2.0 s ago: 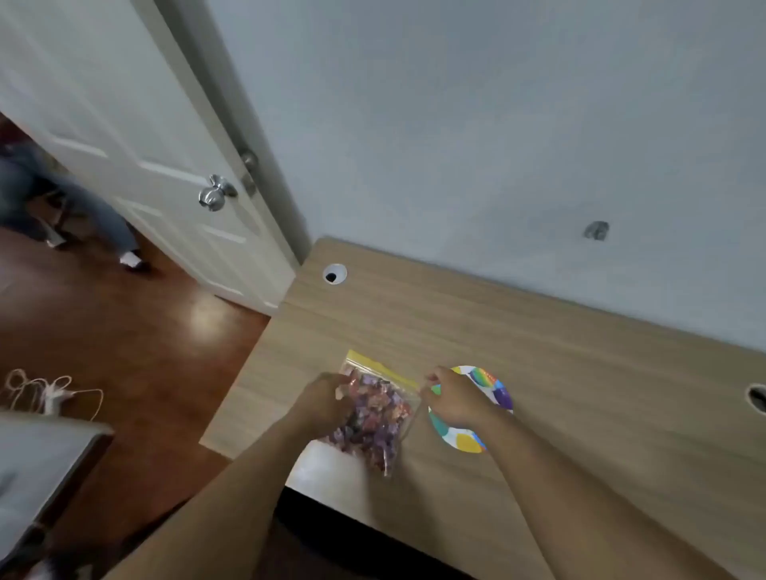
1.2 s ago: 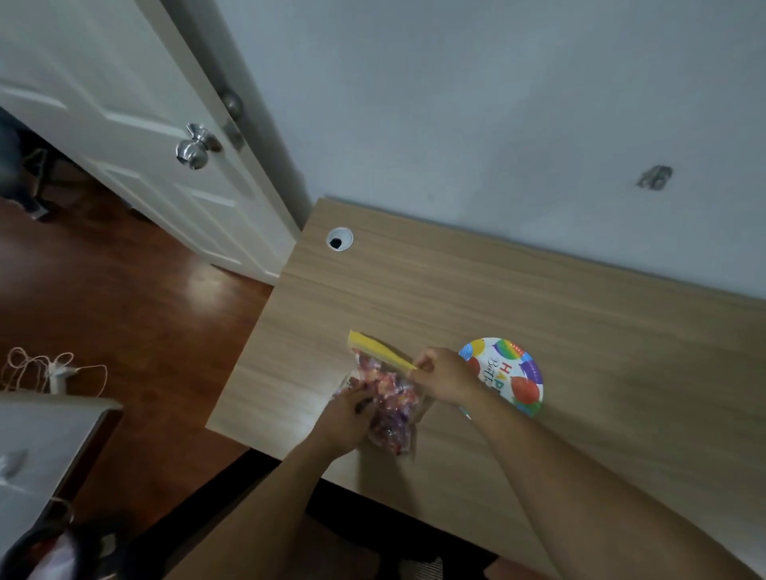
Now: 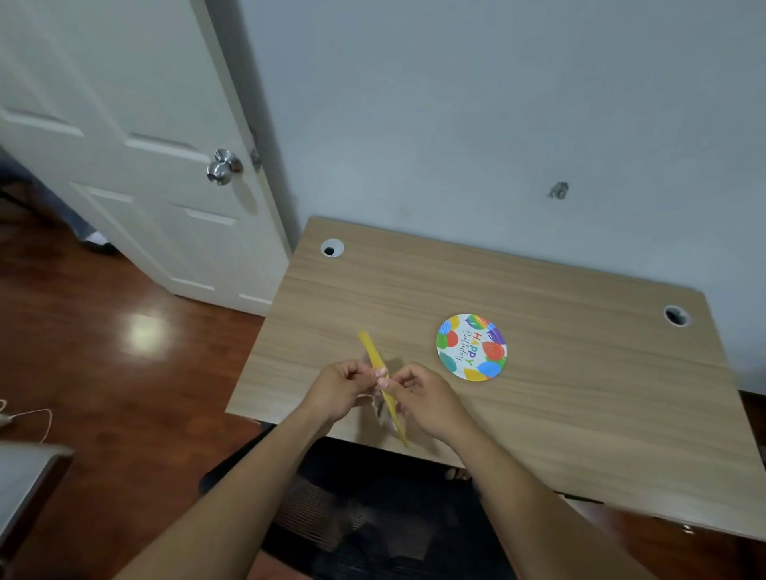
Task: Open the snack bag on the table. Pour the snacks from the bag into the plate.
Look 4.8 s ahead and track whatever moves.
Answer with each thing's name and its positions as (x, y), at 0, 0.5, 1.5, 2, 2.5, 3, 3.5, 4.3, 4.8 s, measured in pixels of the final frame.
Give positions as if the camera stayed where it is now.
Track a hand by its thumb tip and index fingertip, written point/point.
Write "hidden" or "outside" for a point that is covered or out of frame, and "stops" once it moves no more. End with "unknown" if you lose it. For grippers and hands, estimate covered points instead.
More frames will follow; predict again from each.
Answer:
clear zip bag of candies with yellow seal: (384, 392) (385, 398) (389, 381) (407, 381) (431, 377) (442, 349) (462, 367) (482, 381) (478, 380)
left hand: (384, 375)/(379, 381) (376, 368)/(379, 381) (347, 361)/(334, 370) (354, 377)/(377, 344) (399, 364)/(398, 370) (396, 331)/(396, 342) (428, 325)/(429, 337) (450, 345)/(451, 353) (458, 346)/(451, 356)
right hand: (379, 381)/(391, 390) (391, 371)/(393, 383) (437, 368)/(437, 372) (425, 354)/(426, 361) (448, 346)/(445, 358) (490, 363)/(471, 363) (482, 386)/(460, 388) (509, 355)/(493, 359) (496, 351)/(486, 369)

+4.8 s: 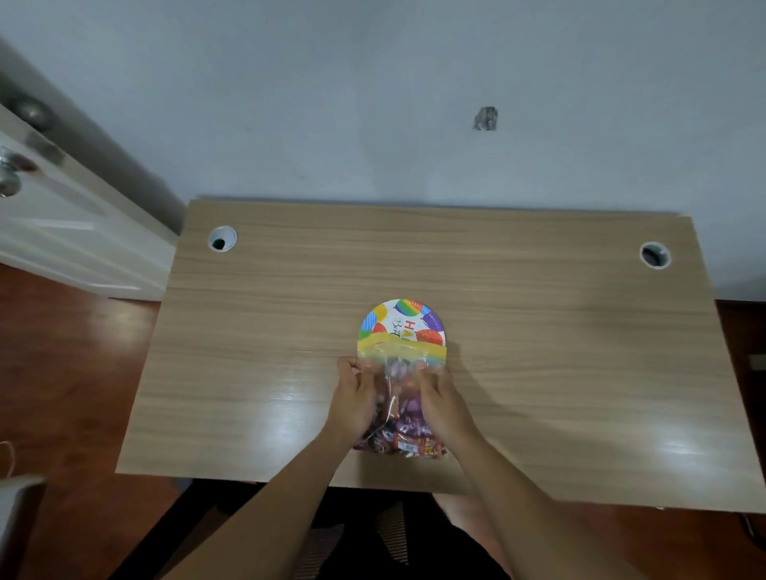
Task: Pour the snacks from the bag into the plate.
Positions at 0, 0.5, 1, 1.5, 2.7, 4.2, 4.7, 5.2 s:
left hand: (371, 358)/(366, 370) (374, 359)/(368, 371) (372, 362)/(368, 372) (368, 368)/(364, 379) (356, 364)/(352, 377) (354, 366)/(351, 379) (359, 367)/(355, 376) (362, 369)/(355, 376)
right hand: (418, 358)/(414, 374) (416, 368)/(423, 379) (420, 375)/(425, 381) (421, 381)/(422, 388) (424, 379)/(423, 388) (423, 385)/(421, 383) (423, 386)/(418, 393) (421, 390)/(420, 398)

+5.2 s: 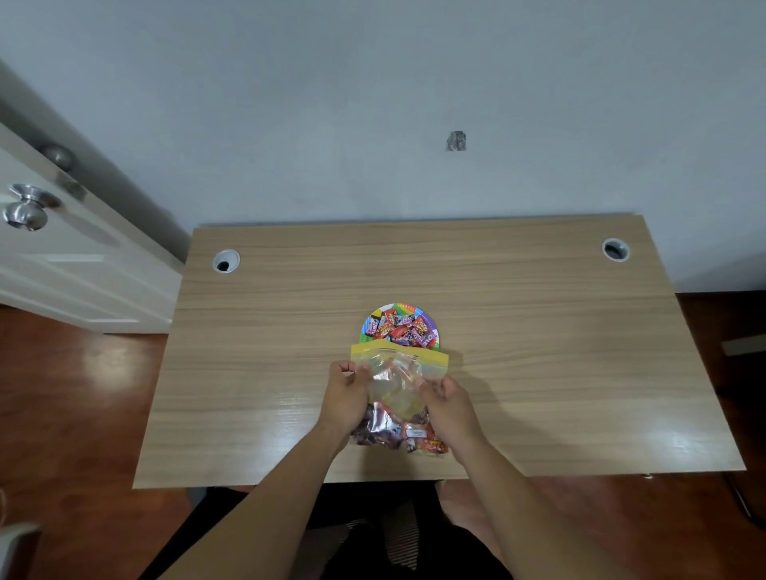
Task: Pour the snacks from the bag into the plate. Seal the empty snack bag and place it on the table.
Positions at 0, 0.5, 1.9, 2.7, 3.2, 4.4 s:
clear zip bag of candies with yellow seal: (399, 396) (399, 395) (397, 407) (338, 361) (273, 347) (253, 369)
left hand: (366, 364)/(360, 372) (370, 367)/(361, 371) (355, 404)/(352, 407) (264, 359)/(259, 370) (220, 338)/(217, 354) (199, 347)/(198, 354)
right hand: (421, 379)/(420, 388) (419, 380)/(421, 391) (421, 402)/(418, 404) (364, 384)/(368, 360) (242, 369)/(257, 325) (212, 349)/(228, 342)

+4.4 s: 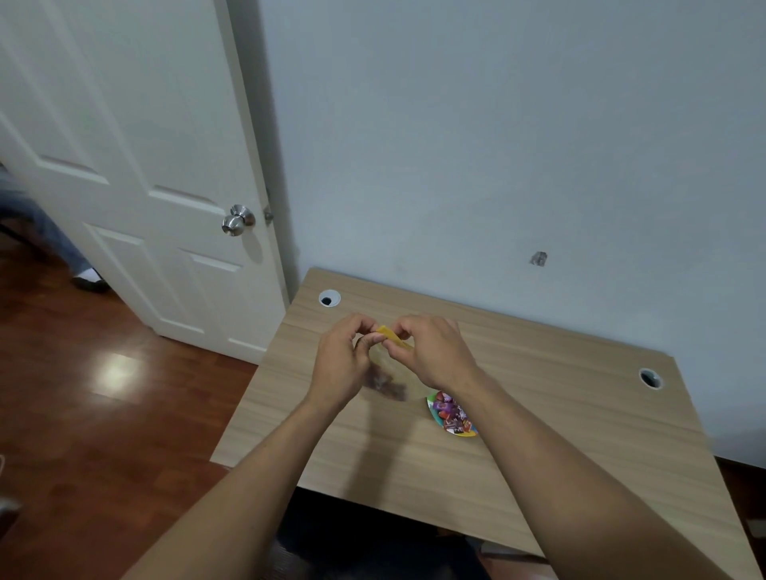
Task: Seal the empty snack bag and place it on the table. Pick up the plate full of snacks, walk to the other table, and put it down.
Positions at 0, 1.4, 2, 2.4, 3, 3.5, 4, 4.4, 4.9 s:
clear zip bag of candies with yellow seal: (385, 368) (372, 369) (370, 379) (373, 414) (378, 389) stops
colorful birthday paper plate: (457, 408) (457, 408) (457, 408) (457, 408) (457, 408) (457, 408) (458, 408) (461, 406) (476, 406)
left hand: (376, 335)/(376, 339) (339, 331)/(342, 335) (321, 342)/(327, 349) (329, 383)/(327, 392) (348, 362)/(351, 358) (420, 382)/(418, 385) (440, 391)/(440, 385) (437, 393)/(440, 385) (450, 386)/(451, 378)
right hand: (386, 338)/(391, 338) (414, 382)/(418, 382) (423, 386)/(428, 388) (424, 409)/(429, 407) (451, 389)/(446, 379) (503, 408)/(504, 415) (491, 413)/(489, 418) (497, 409)/(497, 410) (519, 411)/(513, 416)

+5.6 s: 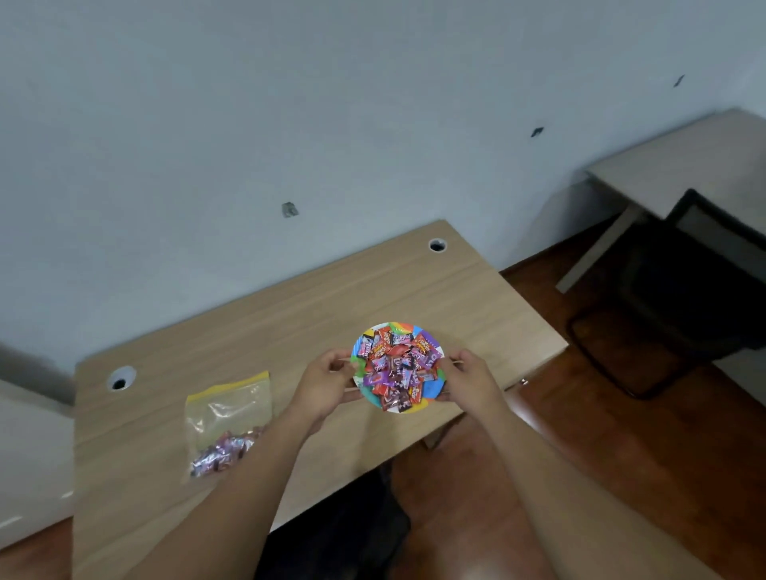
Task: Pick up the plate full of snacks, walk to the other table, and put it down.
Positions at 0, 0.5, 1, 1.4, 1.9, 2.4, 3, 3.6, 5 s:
colorful birthday paper plate: (399, 367) (564, 392) outside outside outside outside outside outside outside
left hand: (357, 365)/(361, 361) (520, 381)/(517, 377) outside outside outside outside outside outside outside
right hand: (438, 359)/(440, 368) (617, 395)/(616, 402) outside outside outside outside outside outside outside

